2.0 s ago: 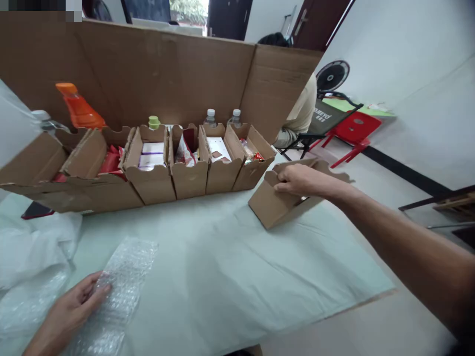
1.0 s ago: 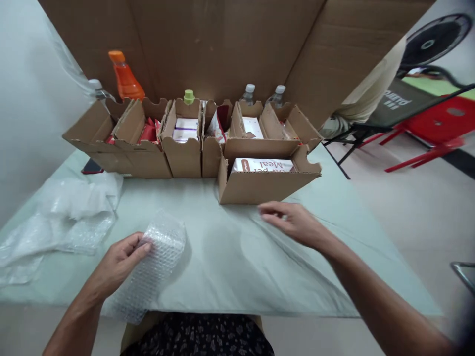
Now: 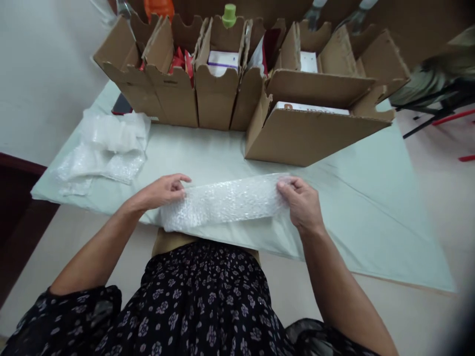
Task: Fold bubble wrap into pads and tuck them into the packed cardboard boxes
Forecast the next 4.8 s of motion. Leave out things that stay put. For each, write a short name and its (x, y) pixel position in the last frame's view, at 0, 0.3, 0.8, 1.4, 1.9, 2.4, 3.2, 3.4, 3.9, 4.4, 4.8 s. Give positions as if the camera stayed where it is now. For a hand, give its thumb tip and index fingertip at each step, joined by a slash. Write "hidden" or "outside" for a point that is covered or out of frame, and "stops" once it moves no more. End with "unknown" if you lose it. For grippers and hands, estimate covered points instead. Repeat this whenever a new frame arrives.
large bubble wrap sheet: (226, 202) (229, 197) (222, 199) (239, 219) (238, 206) (230, 206) (231, 207) (231, 207) (237, 208) (241, 206) (236, 203)
left hand: (186, 193)/(191, 185) (190, 203)/(194, 194) (192, 205)/(193, 207) (189, 193)/(190, 195) (192, 176)/(190, 154) (205, 204)/(205, 183) (194, 235)/(202, 215) (190, 232)/(200, 216) (191, 226)/(199, 215) (189, 197)/(185, 199) (189, 192)/(182, 182)
right hand: (278, 181)/(280, 181) (281, 211)/(278, 203) (275, 208)/(268, 209) (317, 192)/(310, 189) (300, 182)/(296, 175) (260, 197)/(270, 179) (288, 237)/(278, 236) (289, 247)/(277, 237) (312, 238)/(302, 235) (299, 223)/(303, 206) (289, 220)/(298, 206)

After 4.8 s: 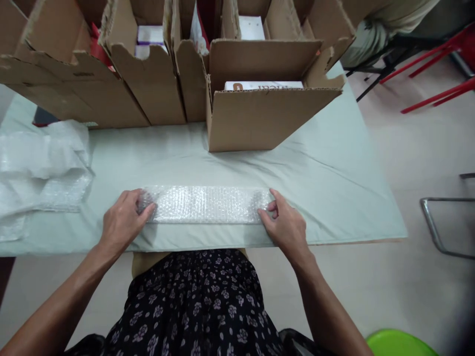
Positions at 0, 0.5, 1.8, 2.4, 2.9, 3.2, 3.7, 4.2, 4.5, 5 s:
large bubble wrap sheet: (206, 204) (204, 209) (169, 172) (173, 172) (176, 185) (179, 182) (175, 185) (174, 212) (176, 218) (198, 220)
left hand: (151, 204)/(143, 193) (144, 212)/(140, 197) (163, 205)/(160, 186) (168, 202)/(154, 182) (162, 218)/(168, 210) (163, 204)/(165, 192) (163, 196)/(165, 190) (158, 210)/(155, 200) (169, 216)/(160, 192) (189, 235)/(204, 222)
right hand: (262, 208)/(269, 191) (254, 202)/(257, 204) (180, 197)/(180, 180) (186, 219)/(171, 208) (182, 210)/(175, 208) (181, 215)/(176, 207) (184, 209)/(178, 199) (178, 211)/(174, 209) (186, 214)/(190, 195) (202, 221)/(201, 211)

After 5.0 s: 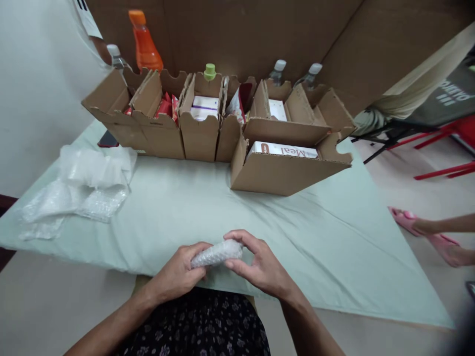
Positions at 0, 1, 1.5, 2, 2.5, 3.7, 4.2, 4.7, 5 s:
cardboard box with Super Meal carton: (284, 162) (284, 162) (284, 162) (284, 162) (284, 162) (284, 162) (267, 192) (245, 208) (265, 201)
large bubble wrap sheet: (217, 254) (266, 131) (251, 133) (250, 140) (251, 150) (248, 152) (215, 191) (191, 206) (213, 207)
left hand: (205, 268)/(220, 258) (205, 237)/(212, 235) (205, 237)/(212, 236) (205, 237)/(212, 235) (204, 237)/(212, 235) (245, 191)/(231, 157) (229, 212)/(218, 191) (212, 230)/(200, 198) (233, 240)/(213, 200)
right hand: (223, 257)/(223, 246) (277, 126)/(276, 120) (246, 138)/(250, 142) (251, 133)/(251, 144) (249, 144)/(248, 147) (310, 184)/(318, 168) (272, 218)/(282, 192) (257, 235)/(266, 207) (278, 220)/(282, 198)

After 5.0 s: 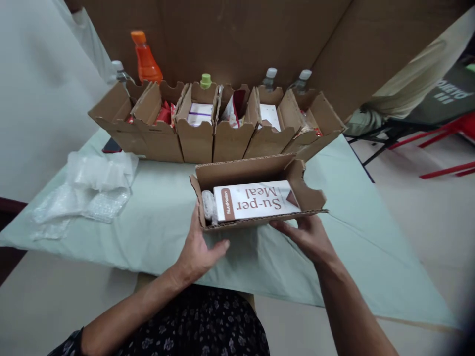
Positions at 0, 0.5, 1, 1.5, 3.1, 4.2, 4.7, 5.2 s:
cardboard box with Super Meal carton: (255, 198) (279, 207) (383, 179) (373, 160) (279, 135) stops
cardboard box with red and clear snack packet: (314, 125) (314, 125) (314, 125) (314, 125) (365, 257) (236, 154) stops
large bubble wrap sheet: (209, 206) (238, 217) hidden hidden hidden hidden hidden hidden
small bubble wrap sheet: hidden hidden hidden hidden hidden hidden (107, 195) (104, 185)
left hand: (228, 237)/(209, 199) (238, 233)/(233, 203) (334, 220)/(328, 183) (281, 215)/(295, 208) (272, 226)/(268, 190) (205, 189)/(194, 167) (125, 199)/(124, 194) (121, 182)/(122, 187)
right hand: (270, 217)/(275, 196) (327, 215)/(306, 195) (416, 160)/(361, 153) (338, 195)/(347, 183) (424, 327)/outside (256, 179)/(261, 177) (250, 209)/(257, 196) (248, 209)/(249, 205)

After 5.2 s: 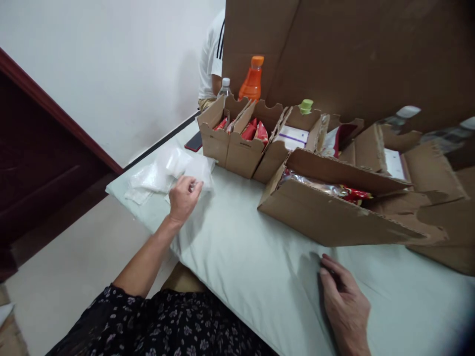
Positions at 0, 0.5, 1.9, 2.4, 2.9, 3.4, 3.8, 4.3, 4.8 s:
small bubble wrap sheet: (186, 180) (261, 258) (195, 189) (158, 199) (181, 239) (289, 262) (278, 276) (287, 284) (293, 300)
long bubble wrap strip: (187, 164) (220, 218) (314, 289) (308, 283) (188, 164) (192, 171) stops
left hand: (198, 182)/(197, 186) (265, 293)/(269, 285) (199, 195)/(197, 190) (140, 194)/(152, 177) (171, 230)/(179, 224) (294, 313)/(302, 286) (237, 249)/(241, 243) (256, 286)/(265, 283) (268, 268)/(272, 271)
right hand: (320, 269)/(319, 261) (261, 257)/(258, 250) (385, 317)/(395, 310) (279, 261)/(278, 255) (196, 166)/(202, 152) (298, 278)/(304, 261) (318, 306)/(321, 289) (321, 315)/(306, 287) (302, 329)/(314, 287)

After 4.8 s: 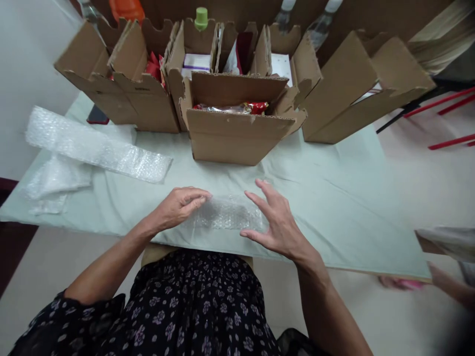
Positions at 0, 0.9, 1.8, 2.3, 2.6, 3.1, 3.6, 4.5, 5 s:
small bubble wrap sheet: (229, 213) (220, 202) (226, 206) (223, 205) (222, 205) (214, 195) (213, 193) (216, 200) (230, 209)
left hand: (204, 200)/(211, 201) (197, 207)/(195, 184) (190, 197)/(192, 198) (186, 201)/(192, 185) (196, 175)/(203, 160) (217, 238)/(216, 201) (208, 218)/(211, 210) (202, 208)/(197, 195) (225, 210)/(228, 198)
right hand: (241, 227)/(243, 196) (245, 205)/(249, 187) (255, 203)/(261, 188) (253, 207)/(255, 209) (239, 227)/(247, 203) (228, 211)/(223, 209) (227, 217)/(219, 202) (222, 202)/(218, 200) (232, 203)/(230, 204)

